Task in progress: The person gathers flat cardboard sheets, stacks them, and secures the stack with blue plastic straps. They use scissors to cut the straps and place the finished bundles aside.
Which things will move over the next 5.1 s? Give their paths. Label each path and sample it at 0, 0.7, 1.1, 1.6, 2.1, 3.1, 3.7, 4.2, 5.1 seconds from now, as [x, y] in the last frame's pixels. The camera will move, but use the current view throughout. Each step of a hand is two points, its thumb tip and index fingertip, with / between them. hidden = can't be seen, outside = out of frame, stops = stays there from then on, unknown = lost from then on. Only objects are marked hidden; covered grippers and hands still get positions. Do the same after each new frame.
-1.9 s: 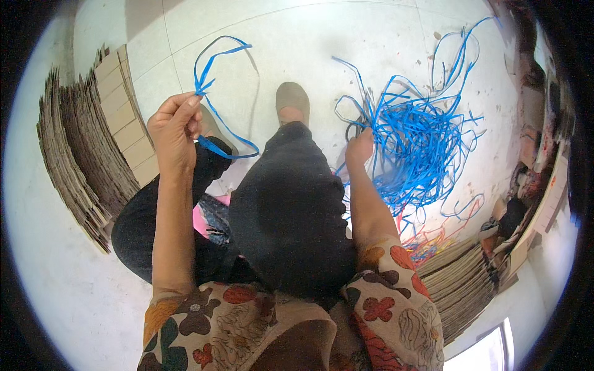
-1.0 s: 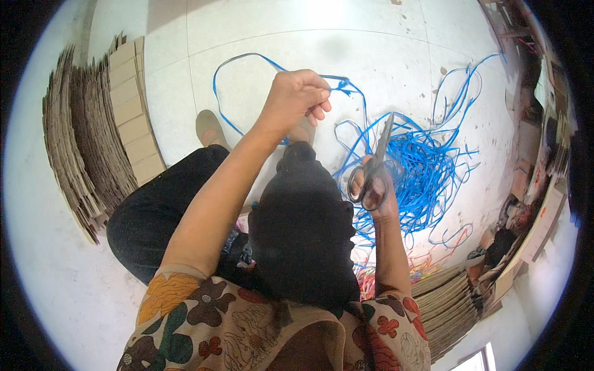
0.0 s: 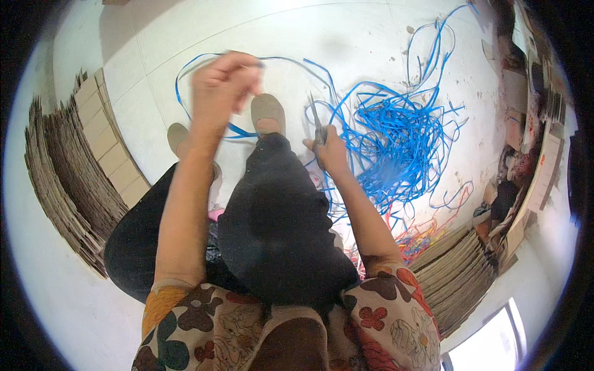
blue plastic strap: [180, 88] [228, 126] [219, 134] [204, 173] [223, 160] [179, 349] [262, 358] [152, 312] outside
blue plastic strap: hidden hidden hidden hidden hidden outside [331, 332] [248, 194] hidden
dark-handled scissors: [319, 132] [322, 156] [322, 156] hidden hidden hidden hidden hidden hidden
left hand: [255, 70]/[256, 67] [175, 65]/[188, 60] [145, 78]/[161, 70] [99, 128]/[114, 103] [132, 114]/[147, 100] outside outside unknown
right hand: [306, 142]/[323, 134] [400, 106]/[404, 90] [421, 122]/[420, 120] [467, 145]/[467, 139] [402, 151]/[407, 150] outside/[408, 357] [448, 268]/[425, 283] [471, 183]/[461, 201] outside

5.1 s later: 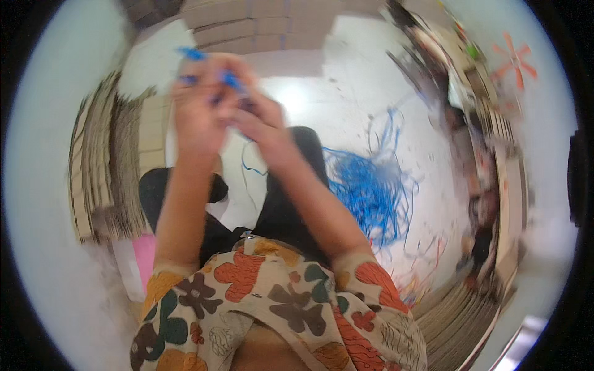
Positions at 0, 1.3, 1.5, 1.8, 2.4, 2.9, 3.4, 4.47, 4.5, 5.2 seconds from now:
blue plastic strap: [249, 167] [272, 126] [248, 123] [212, 112] [233, 102] [242, 131] [248, 146] [251, 152] stops
blue plastic strap: [230, 82] [208, 113] [201, 114] [208, 91] [198, 72] [226, 75] [247, 94] [154, 133] stops
left hand: [212, 70]/[228, 71] [216, 87]/[223, 87] [194, 87]/[206, 95] [144, 79]/[159, 87] [106, 125]/[114, 121] [151, 127]/[157, 125] [159, 132]/[164, 131] [231, 146]/[229, 142] [232, 145]/[230, 140] [105, 156]/[94, 143]
right hand: [229, 114]/[224, 88] [232, 127]/[238, 136] [222, 128]/[231, 135] [291, 95]/[290, 93] [426, 101]/[431, 103] [393, 116]/[407, 126] [348, 119]/[360, 125] [345, 178]/[349, 181] [349, 180]/[353, 185] [274, 120]/[273, 114]

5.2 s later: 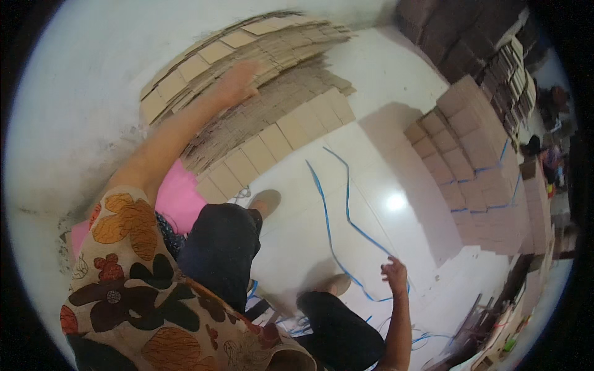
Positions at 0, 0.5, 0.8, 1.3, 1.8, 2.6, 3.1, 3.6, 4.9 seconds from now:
thin bunch of cardboard sheets: [237, 58] [237, 58] [243, 67] [238, 70] [235, 61] [239, 91] [268, 143] [273, 163] [267, 159]
left hand: [254, 90]/[261, 65] [225, 40]/[220, 25] [240, 43]/[240, 28] [245, 53]/[250, 37] [219, 79]/[223, 37] [197, 125]/[206, 84] [262, 170]/[268, 142] [249, 131]/[254, 112] [236, 102]/[239, 85]
right hand: [383, 267]/[388, 259] [307, 102]/[320, 103] [275, 75]/[283, 81] [263, 70]/[265, 70] [235, 98]/[243, 83] [225, 134]/[232, 120] [270, 180]/[275, 166] [283, 172]/[284, 177] [298, 129]/[298, 129]

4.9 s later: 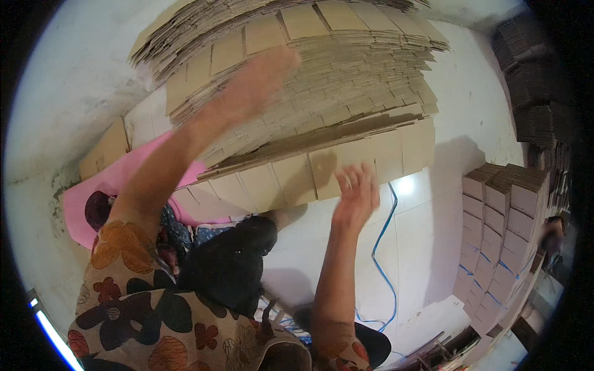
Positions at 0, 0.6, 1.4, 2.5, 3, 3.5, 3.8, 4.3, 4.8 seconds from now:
thick stack of cardboard sheets: [306, 79] [306, 79] [296, 77] [335, 72] [455, 182] outside [411, 354] [405, 301] [403, 300]
left hand: [284, 91]/[297, 64] [296, 157]/[285, 158] [293, 166]/[290, 152] [289, 81]/[317, 29] [307, 205]/[530, 155] [421, 353]/[490, 328] [369, 282]/[399, 245] [356, 258]/[366, 219] [359, 256]/[362, 228]
right hand: [369, 172]/[366, 164] [336, 102]/[328, 111] [338, 107]/[325, 110] [316, 114]/[324, 118] [391, 152]/[400, 140] [440, 351]/[449, 320] [387, 313]/[385, 301] [369, 283]/[382, 280] [378, 289]/[377, 276]

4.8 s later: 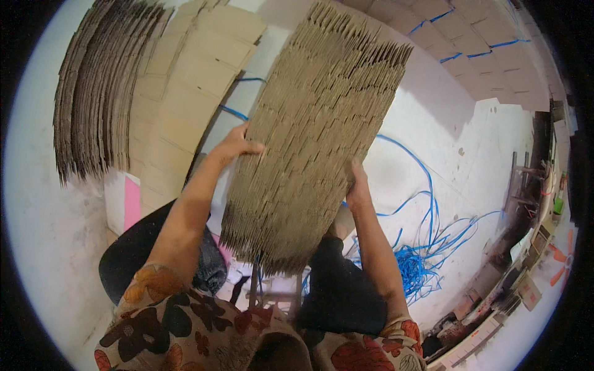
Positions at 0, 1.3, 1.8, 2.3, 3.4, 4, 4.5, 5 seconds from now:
thick stack of cardboard sheets: [308, 139] [456, 80] [434, 82] [423, 81] [324, 153] [334, 147] [332, 144] [329, 149]
left hand: [265, 150]/[263, 126] outside [375, 32]/outside [364, 44]/outside [292, 161]/[286, 132] [291, 168]/[277, 135] [289, 172]/[276, 136] [287, 171]/[275, 136]
right hand: [348, 162]/[346, 151] [541, 92]/[544, 70] [471, 99]/[478, 85] [457, 101]/[471, 90] [346, 174]/[354, 160] [420, 78]/[432, 66] [406, 43]/[402, 50] [430, 96]/[426, 97]

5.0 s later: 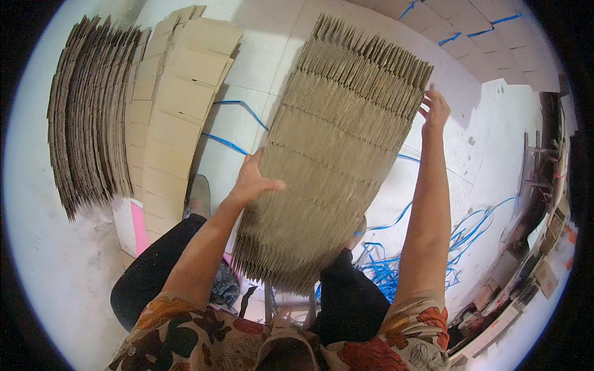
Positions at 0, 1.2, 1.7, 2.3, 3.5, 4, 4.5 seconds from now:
right hand: [432, 86]/[427, 87] [408, 74]/[412, 69] [393, 67]/[403, 64] [382, 62]/[395, 62] [373, 66]/[367, 52] [373, 54]/[359, 38] [363, 46]/[344, 33]

